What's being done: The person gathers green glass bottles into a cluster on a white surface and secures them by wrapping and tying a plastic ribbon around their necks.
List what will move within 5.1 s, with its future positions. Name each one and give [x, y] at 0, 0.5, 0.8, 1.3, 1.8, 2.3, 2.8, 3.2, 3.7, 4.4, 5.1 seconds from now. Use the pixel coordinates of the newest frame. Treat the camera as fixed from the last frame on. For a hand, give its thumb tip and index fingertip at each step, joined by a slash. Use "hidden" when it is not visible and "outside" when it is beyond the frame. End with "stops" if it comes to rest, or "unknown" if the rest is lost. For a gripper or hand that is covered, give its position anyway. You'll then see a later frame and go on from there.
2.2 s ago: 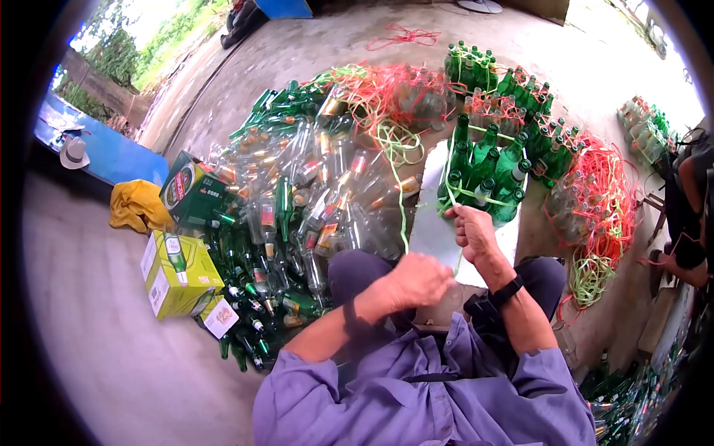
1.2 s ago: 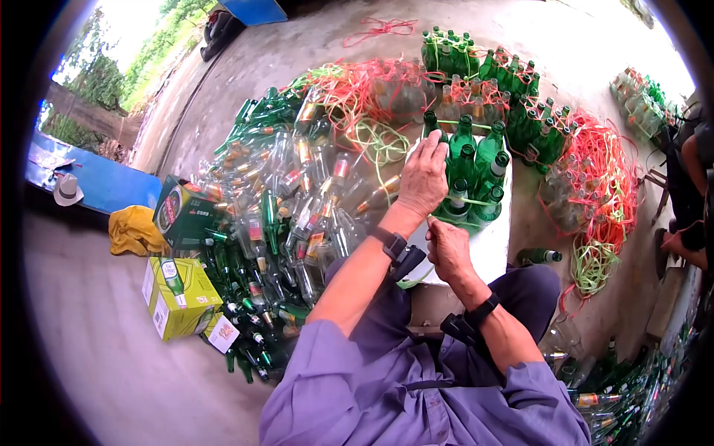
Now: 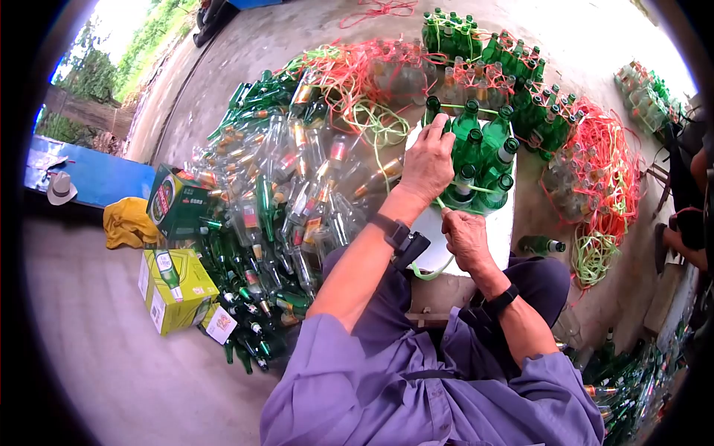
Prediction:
light green plastic ribbon: [443, 205] [452, 197] [452, 197] [447, 201] [450, 202] [452, 197] [449, 205] [451, 213] [447, 213] [447, 213] [469, 188]
left hand: [446, 145]/[451, 134] [455, 149]/[453, 141] [451, 150]/[447, 134] [433, 147]/[418, 137] [438, 136]/[428, 127] [447, 151]/[437, 160] stops
right hand: [445, 209]/[446, 231] [459, 196]/[460, 215] [458, 198]/[458, 216] [452, 203]/[448, 223] [451, 205]/[450, 220] [454, 199]/[456, 211] [453, 200]/[455, 217] [455, 215]/[455, 230] [462, 179]/[478, 166] [450, 177]/[463, 189] [475, 142]/[491, 141]

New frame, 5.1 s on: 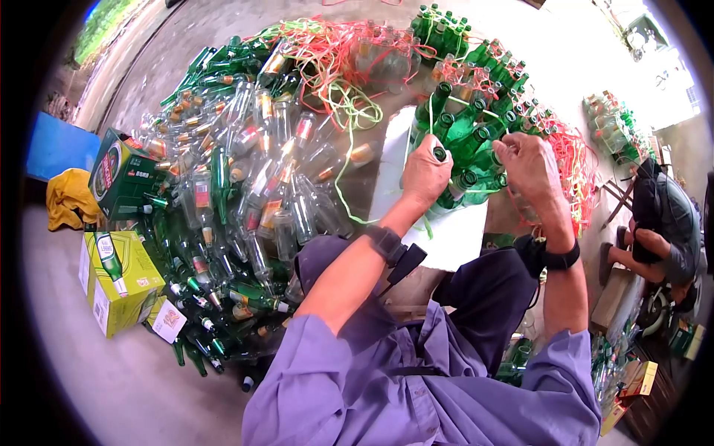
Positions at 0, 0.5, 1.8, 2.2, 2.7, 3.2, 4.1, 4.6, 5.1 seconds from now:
light green plastic ribbon: [482, 184] [461, 101] [464, 94] [487, 106] [485, 104] [488, 107] [472, 190] stops
green glass bottle: [501, 241] [501, 241] [501, 241] [501, 241] [501, 241] [501, 241] [501, 241] [517, 240] [601, 188]
right hand: [496, 142]/[506, 144] [476, 114]/[484, 105] [470, 103]/[495, 104] [479, 141]/[493, 136] [477, 132]/[494, 127] [477, 137]/[491, 132] [525, 230]/[535, 240] [537, 237]/[542, 243] [649, 218]/[644, 218]

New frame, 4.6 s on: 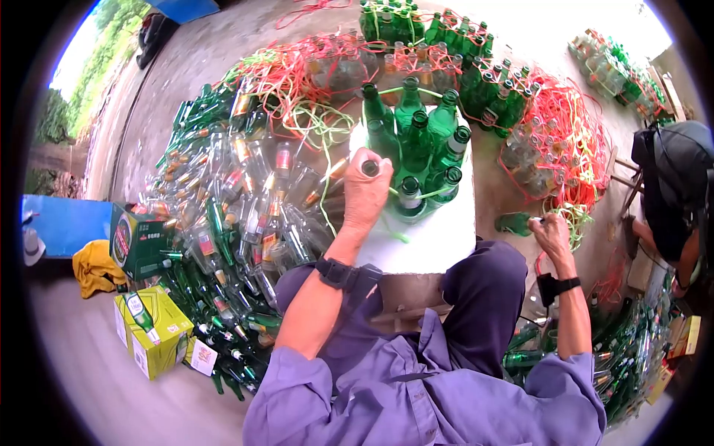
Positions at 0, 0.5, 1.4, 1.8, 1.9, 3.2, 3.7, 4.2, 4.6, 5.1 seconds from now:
light green plastic ribbon: [422, 194] [422, 194] [422, 194] [422, 194] [422, 194] [422, 194] [422, 194] [422, 194] [422, 194] [396, 206]
green glass bottle: [517, 224] [573, 162] [398, 162] [404, 149] [410, 145] [397, 142] [405, 143] [404, 128] stops
cluster of green glass bottles: [414, 148] [408, 152] [398, 150] [398, 153] [397, 153] [401, 153] [403, 152] [398, 150] [405, 154] [408, 152]
right hand: [534, 220]/[543, 224] [655, 187]/[648, 188] [430, 127]/[464, 136] [417, 109]/[461, 108] [423, 112]/[456, 110] [386, 112]/[421, 101] [398, 133]/[424, 114] [406, 157]/[430, 152] [406, 166]/[424, 160] [383, 223]/[383, 214]

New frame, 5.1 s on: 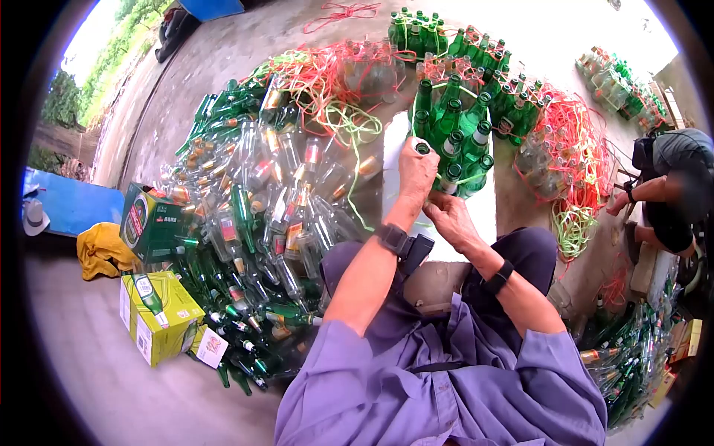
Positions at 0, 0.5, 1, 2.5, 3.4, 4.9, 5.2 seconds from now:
light green plastic ribbon: [437, 187] [428, 196] [432, 193] [446, 191] [447, 162] [486, 173] [480, 171]
cluster of green glass bottles: [451, 140] [451, 141] [451, 141] [452, 145] [451, 141] [472, 138] [464, 136]
left hand: [432, 152]/[431, 148] [434, 151]/[430, 147] [436, 150]/[431, 144] [436, 150]/[432, 144] [435, 150]/[430, 141] [482, 168]/[481, 151] [472, 173]/[471, 154]
right hand: [428, 200]/[426, 194] [429, 194]/[430, 217] [432, 199]/[434, 222] [453, 200]/[461, 217] [467, 161]/[484, 173] [465, 175]/[466, 195] [456, 176]/[460, 191]

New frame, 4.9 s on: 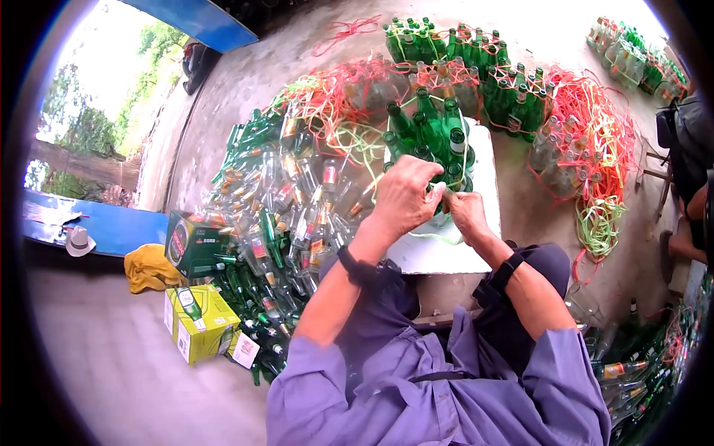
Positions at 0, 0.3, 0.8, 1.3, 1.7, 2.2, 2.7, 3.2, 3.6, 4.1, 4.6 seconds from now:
light green plastic ribbon: [442, 190] [444, 186] [443, 189] [438, 188] [429, 182] [428, 172] [433, 172] [434, 178] [439, 186] [443, 193] [446, 199]
left hand: [440, 184]/[435, 167] [441, 188]/[441, 168] [439, 185]/[442, 165] [430, 178]/[422, 168] [409, 173]/[415, 162] [410, 143]/[417, 137] [420, 135]/[420, 134] [409, 143]/[417, 141] [422, 183]/[433, 142] [436, 198]/[435, 144] [437, 196]/[436, 144]
right hand: [442, 189]/[445, 209] [436, 190]/[441, 205] [436, 185]/[442, 210] [437, 184]/[444, 209] [441, 186]/[439, 205] [441, 188]/[435, 200] [442, 188]/[436, 201] [445, 195]/[441, 212] [445, 202]/[443, 219] [450, 203]/[448, 223] [455, 210]/[454, 229]

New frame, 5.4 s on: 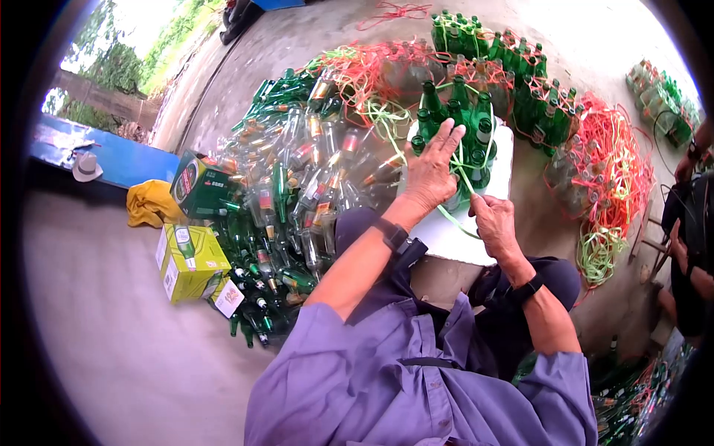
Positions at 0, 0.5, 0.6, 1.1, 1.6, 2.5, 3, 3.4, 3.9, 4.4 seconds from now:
light green plastic ribbon: [465, 178] [465, 175] [465, 176] [468, 172] [474, 158] [482, 146] [480, 146] [480, 149] [481, 145] [470, 139]
left hand: [452, 171]/[461, 125] [445, 170]/[456, 126] [445, 170]/[455, 126] [445, 169]/[455, 127] [445, 167]/[456, 126] [465, 144]/[475, 133] [461, 145]/[474, 130] [464, 143]/[474, 130] [462, 133]/[467, 129] [449, 129]/[449, 121]
right hand: [475, 196]/[473, 214] [478, 193]/[487, 209] [478, 195]/[485, 211] [485, 178]/[498, 190] [489, 140]/[503, 150] [480, 151]/[494, 163] [477, 146]/[488, 163] [489, 157]/[494, 174] [493, 151]/[497, 164] [486, 147]/[489, 160]

